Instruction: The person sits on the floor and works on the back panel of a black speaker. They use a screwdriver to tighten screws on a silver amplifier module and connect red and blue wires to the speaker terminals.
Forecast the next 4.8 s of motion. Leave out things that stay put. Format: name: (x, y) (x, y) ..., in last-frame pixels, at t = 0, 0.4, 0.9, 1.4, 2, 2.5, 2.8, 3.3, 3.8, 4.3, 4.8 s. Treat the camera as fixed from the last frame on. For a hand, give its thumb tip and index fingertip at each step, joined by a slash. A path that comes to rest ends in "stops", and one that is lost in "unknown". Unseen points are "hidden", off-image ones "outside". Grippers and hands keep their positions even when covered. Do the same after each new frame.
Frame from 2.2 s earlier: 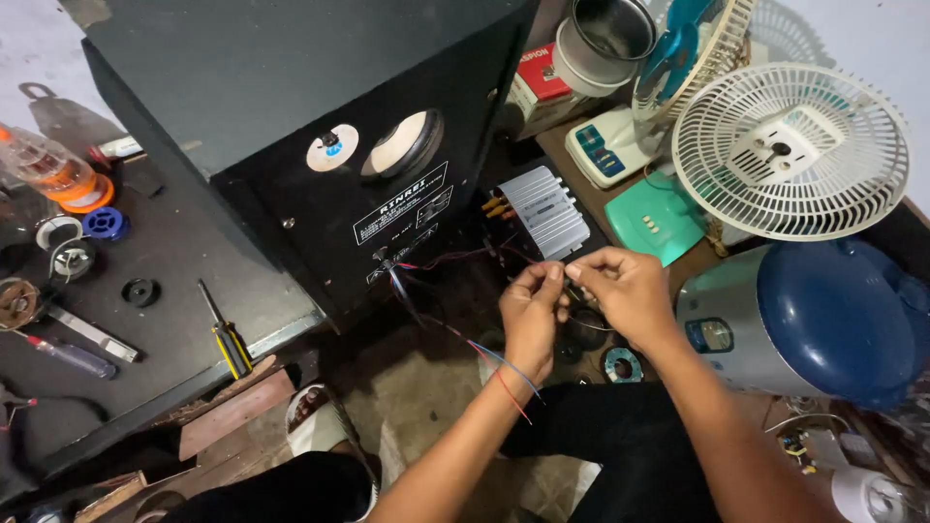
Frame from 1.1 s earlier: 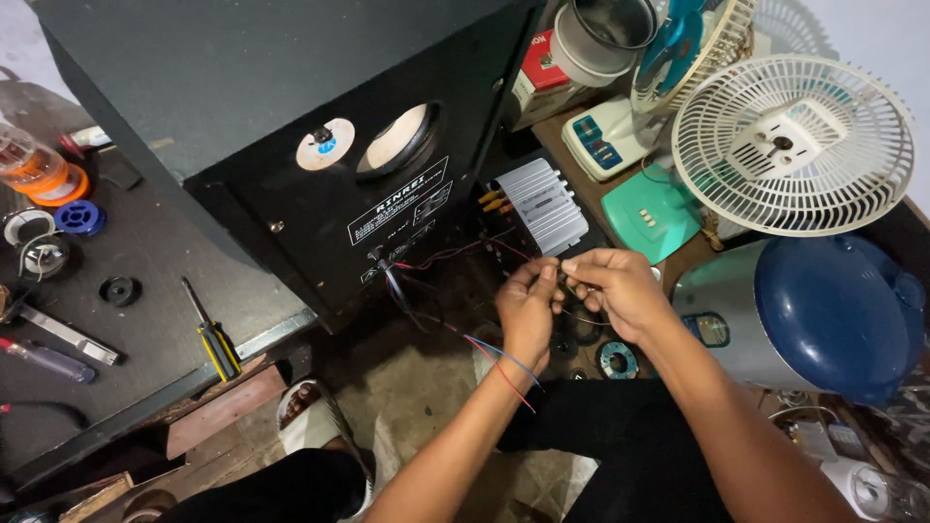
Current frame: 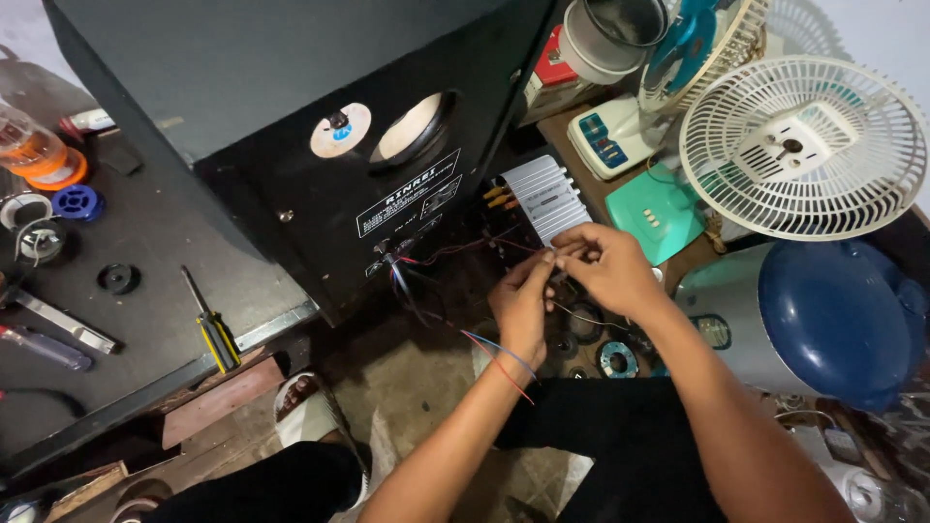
red and black twisted wire: (477, 243) (469, 239) (454, 248) stops
left hand: (553, 257)/(551, 253) (540, 251)/(530, 242) (531, 238)/(499, 219) (542, 231)/(505, 215) stops
right hand: (559, 264)/(554, 243) (543, 235)/(530, 229) (511, 200)/(499, 193) (506, 205)/(500, 197) stops

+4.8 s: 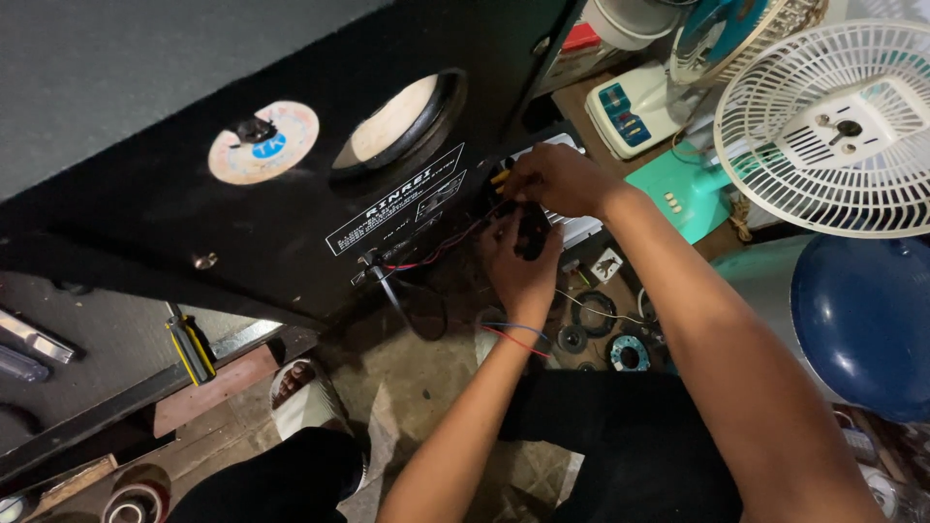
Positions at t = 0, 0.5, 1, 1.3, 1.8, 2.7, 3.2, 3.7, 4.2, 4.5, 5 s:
dark cable with red and blue wire ends: (440, 334) (440, 334) (440, 334) (440, 334) (440, 334) (420, 358) (429, 325) (434, 316) (435, 314) (430, 323) (427, 322)
left hand: (562, 229)/(522, 210) (563, 228)/(520, 210) (563, 231)/(522, 213) (551, 248)/(511, 219) (516, 281)/(500, 247) (524, 320)/(497, 282) (512, 310)/(495, 285) (519, 311)/(520, 291) (529, 327)/(533, 308) (516, 323)/(526, 293) (500, 298)/(511, 284)
right hand: (514, 199)/(506, 192) (511, 195)/(506, 188) (513, 198)/(505, 193) (537, 177)/(526, 178) (522, 339)/(512, 340) (465, 423)/(477, 419) (476, 383)/(480, 378) (517, 365)/(509, 358) (518, 336)/(511, 332) (503, 352)/(497, 340) (489, 373)/(484, 356)

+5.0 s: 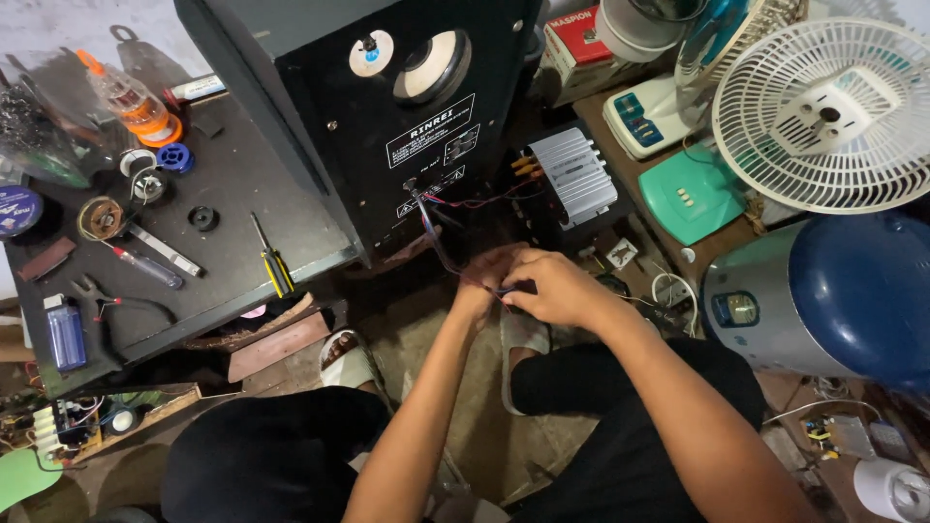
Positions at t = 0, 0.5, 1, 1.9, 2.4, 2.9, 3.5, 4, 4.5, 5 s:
left hand: (515, 252)/(526, 244) (518, 249)/(516, 232) (507, 247)/(507, 231) (513, 240)/(512, 224) (517, 240)/(519, 224) (511, 228)/(519, 210) (542, 240)/(547, 199) (546, 231)/(547, 194) (550, 223)/(547, 191) (551, 224)/(547, 196)
right hand: (501, 296)/(499, 287) (505, 282)/(507, 297) (512, 285)/(519, 293) (530, 263)/(529, 259) (534, 265)/(530, 264) (534, 236)/(534, 237) (543, 215)/(542, 219) (539, 204)/(545, 210) stops

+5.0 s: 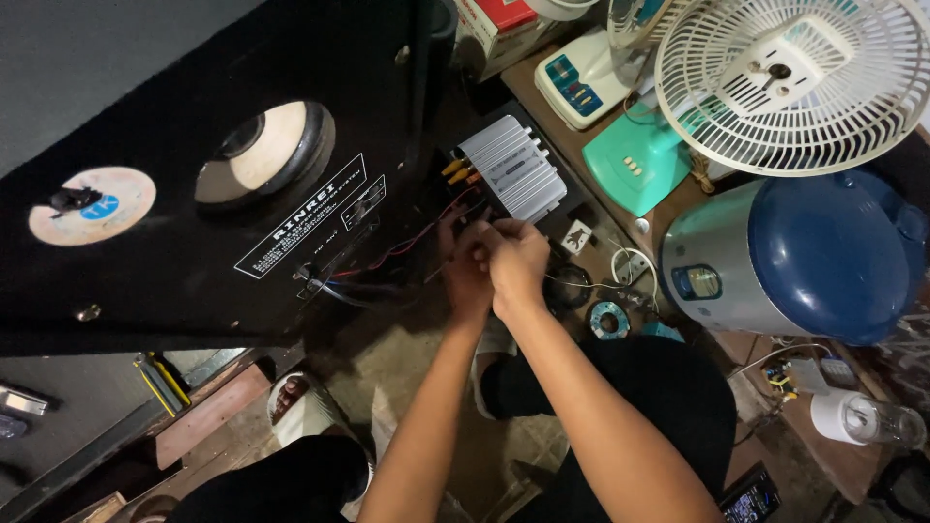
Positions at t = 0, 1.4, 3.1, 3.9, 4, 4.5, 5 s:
dark cable with red and blue wire ends: (388, 305) (391, 300) (405, 295) (398, 300) (391, 300) stops
left hand: (499, 244)/(489, 212) (506, 258)/(477, 214) outside (492, 274)/(485, 235) (502, 272)/(493, 229) (508, 260)/(501, 222) (504, 247)/(498, 225)
right hand: (481, 227)/(491, 227) (479, 259)/(480, 245) (503, 237)/(506, 229) (493, 238)/(496, 240) (495, 238)/(499, 240) (493, 233)/(499, 236) (492, 230)/(498, 233)

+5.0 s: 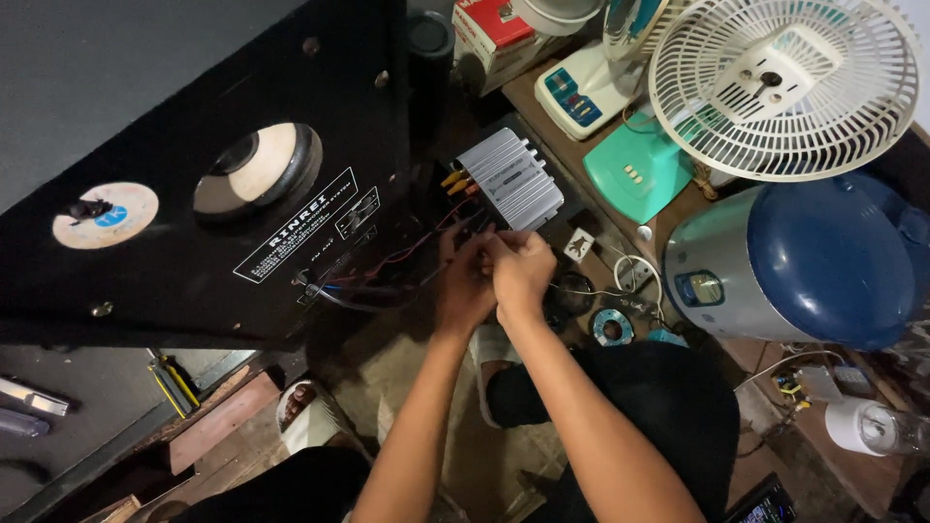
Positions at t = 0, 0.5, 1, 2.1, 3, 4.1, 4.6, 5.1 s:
dark cable with red and blue wire ends: (382, 307) (383, 307) (383, 306) (360, 304) stops
left hand: (499, 252)/(492, 231) (501, 262)/(491, 229) (492, 265)/(482, 229) (481, 435)/(479, 380) (109, 400)/(123, 362) (139, 400)/(149, 364) (153, 390)/(160, 351) (153, 394)/(160, 355)
right hand: (487, 236)/(493, 239) (488, 231)/(496, 234) (489, 230)/(490, 235) (494, 185)/(488, 184) (530, 141)/(528, 135) stops

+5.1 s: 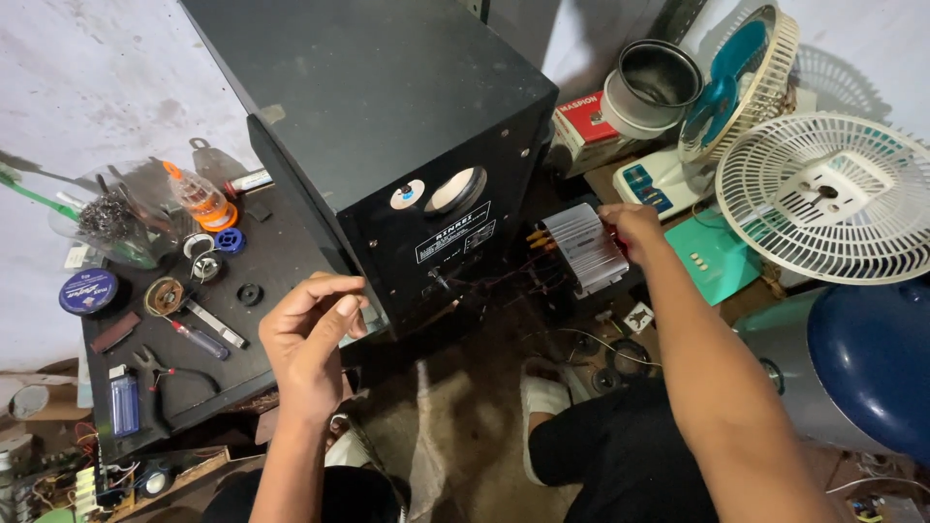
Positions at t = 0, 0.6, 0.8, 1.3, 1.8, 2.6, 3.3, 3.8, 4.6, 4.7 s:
left hand: (353, 301)/(358, 282) (352, 301)/(358, 282) (351, 304)/(356, 284) (345, 306)/(350, 286) (341, 305)/(347, 285) (346, 306)/(351, 286) (387, 304)/(392, 290) (482, 309)/(465, 308) (478, 315)/(479, 303) (484, 317)/(485, 303)
right hand: (604, 213)/(603, 206) (604, 214)/(603, 208) (607, 218)/(606, 210) (607, 217)/(613, 214) (612, 229)/(612, 219) (612, 218)/(618, 218) (518, 243)/(513, 230) (476, 287)/(467, 275) (497, 270)/(485, 261) (502, 275)/(490, 265)

